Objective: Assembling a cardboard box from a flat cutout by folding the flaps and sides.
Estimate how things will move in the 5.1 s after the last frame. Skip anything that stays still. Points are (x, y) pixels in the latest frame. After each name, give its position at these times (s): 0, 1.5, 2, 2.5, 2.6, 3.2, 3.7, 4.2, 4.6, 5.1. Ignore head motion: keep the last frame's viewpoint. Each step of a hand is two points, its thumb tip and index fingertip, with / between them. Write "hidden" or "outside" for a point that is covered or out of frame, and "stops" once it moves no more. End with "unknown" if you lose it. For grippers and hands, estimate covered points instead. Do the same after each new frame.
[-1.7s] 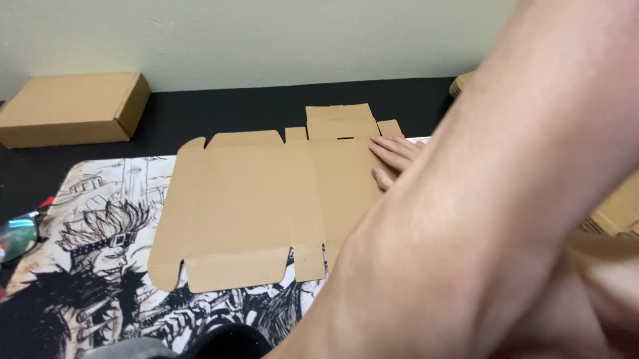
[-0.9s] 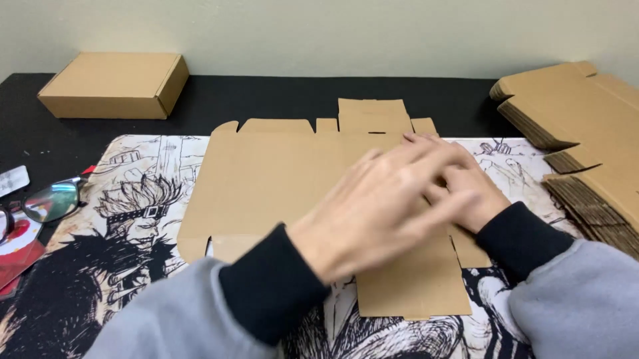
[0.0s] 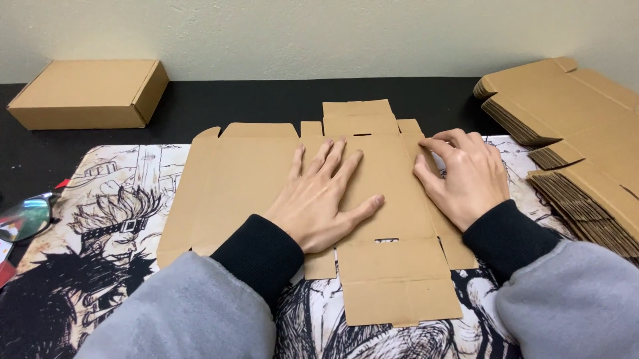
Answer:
flat cardboard box cutout: (321, 189) outside (408, 35) (373, 80) (375, 81) (372, 85) (382, 78) (367, 74) (375, 76) (381, 80)
left hand: (381, 200)/(360, 154) (330, 77)/(384, 116) (378, 161)/(342, 175) (323, 163)/(350, 206) (322, 164)/(349, 207) (321, 163)/(321, 185) (320, 169)/(302, 176) (316, 160)/(321, 169) (330, 167)/(347, 185) (344, 179)/(372, 208)
right hand: (420, 159)/(422, 147) (596, 96)/(577, 51) (481, 129)/(464, 126) (459, 138)/(453, 135) (458, 139)/(450, 137) (453, 145)/(448, 146) (459, 147)/(460, 159) (455, 144)/(449, 149) (469, 135)/(461, 138) (478, 131)/(469, 131)

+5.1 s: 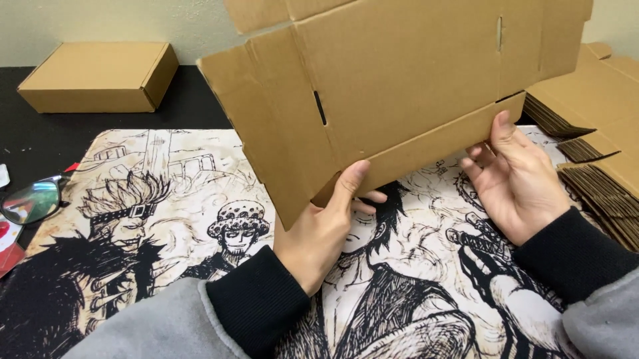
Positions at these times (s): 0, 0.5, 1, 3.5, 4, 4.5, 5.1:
flat cardboard box cutout: (399, 60) (405, 59) (399, 64) (379, 26) (386, 25) (369, 19) (408, 64)
left hand: (357, 163)/(384, 195) (362, 161)/(378, 184) (379, 178)/(370, 169) (343, 158)/(373, 193) (350, 158)/(374, 190) (337, 153)/(373, 199) (360, 168)/(377, 228)

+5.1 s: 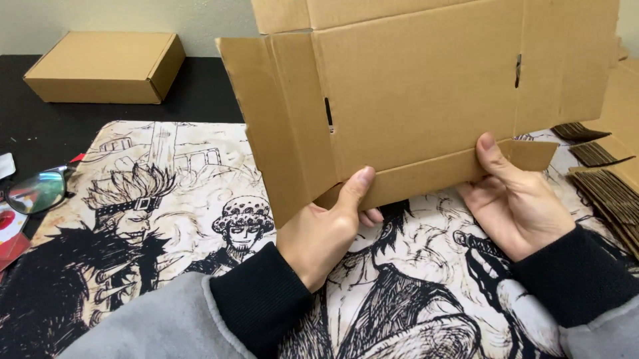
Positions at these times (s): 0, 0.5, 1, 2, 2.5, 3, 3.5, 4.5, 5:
flat cardboard box cutout: (419, 65) (435, 64) (428, 61) (461, 50) (337, 77) (332, 84) (326, 88) (301, 85) (302, 84)
left hand: (366, 171)/(381, 232) (388, 172)/(398, 229) (362, 202)/(377, 175) (433, 221)/(435, 185) (353, 167)/(351, 156) (376, 157)/(373, 160) (367, 155)/(361, 161) (346, 148)/(333, 139) (350, 147)/(335, 135)
right hand: (485, 139)/(464, 127) (472, 155)/(463, 155) (468, 160)/(456, 150) (497, 144)/(483, 129) (471, 152)/(461, 131) (467, 159)/(466, 133) (463, 162)/(451, 145) (468, 148)/(456, 155) (462, 153)/(449, 142)

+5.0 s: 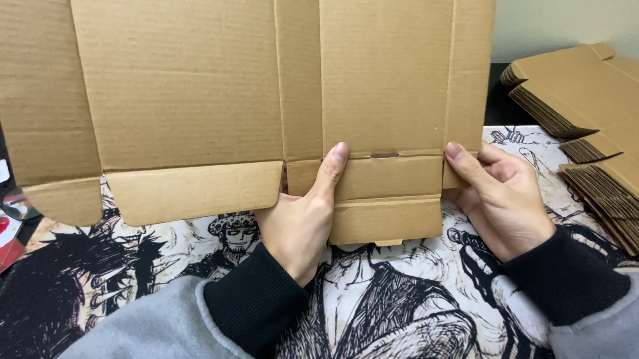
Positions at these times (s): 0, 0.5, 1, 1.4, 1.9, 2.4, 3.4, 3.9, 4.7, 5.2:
flat cardboard box cutout: (295, 85) (309, 83) (338, 79) (328, 75) (296, 72) (308, 81) (389, 45) (379, 47) (400, 52) (423, 61)
left hand: (342, 145)/(328, 135) (351, 156)/(336, 148) (394, 159)/(383, 147) (395, 151)/(383, 147) (387, 125)/(380, 110) (336, 170)/(426, 175) (347, 140)/(335, 120) (321, 143)/(301, 138) (334, 149)/(316, 133) (350, 162)/(336, 145)
right hand: (453, 150)/(441, 140) (444, 164)/(431, 154) (447, 177)/(441, 139) (449, 174)/(442, 136) (454, 183)/(424, 157) (455, 169)/(505, 170) (473, 131)/(489, 121) (479, 113)/(480, 124) (481, 114)/(477, 125) (495, 112)/(577, 153)

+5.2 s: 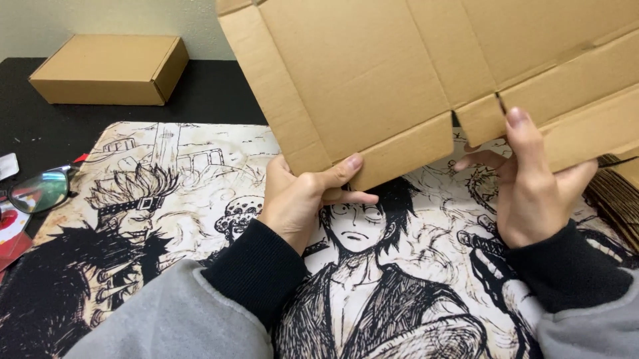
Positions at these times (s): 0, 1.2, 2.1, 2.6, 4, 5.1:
flat cardboard box cutout: (434, 60) (449, 56) (427, 56) (434, 60) (401, 65) (398, 68)
left hand: (358, 161)/(344, 144) (408, 182)/(381, 150) (394, 176)/(377, 157) (344, 139)/(312, 129) (367, 162)/(344, 147) (340, 165)/(350, 145)
right hand: (508, 113)/(591, 156) (502, 106)/(516, 114) (477, 123)/(472, 106) (472, 136)/(477, 113) (486, 120)/(475, 116) (495, 120)/(482, 111)

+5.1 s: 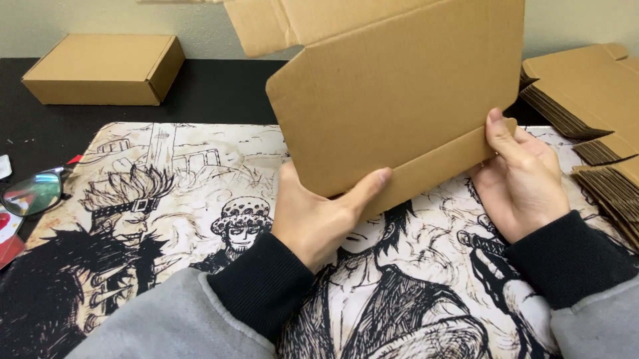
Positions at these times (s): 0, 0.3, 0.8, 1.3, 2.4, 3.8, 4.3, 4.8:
flat cardboard box cutout: (394, 65) (392, 66) (371, 62) (383, 63) (393, 66) (324, 91) (333, 86) (354, 90)
left hand: (336, 163)/(347, 143) (380, 165)/(348, 139) (384, 166)/(348, 138) (386, 165)/(360, 137) (397, 174)/(382, 142) (372, 175)/(373, 159) (372, 171)/(366, 152) (402, 194)/(408, 164)
right hand: (493, 117)/(480, 108) (484, 123)/(470, 114) (489, 118)/(473, 110) (501, 116)/(479, 115) (497, 116)/(484, 105) (476, 143)/(455, 127) (470, 137)/(457, 130) (491, 127)/(478, 117)

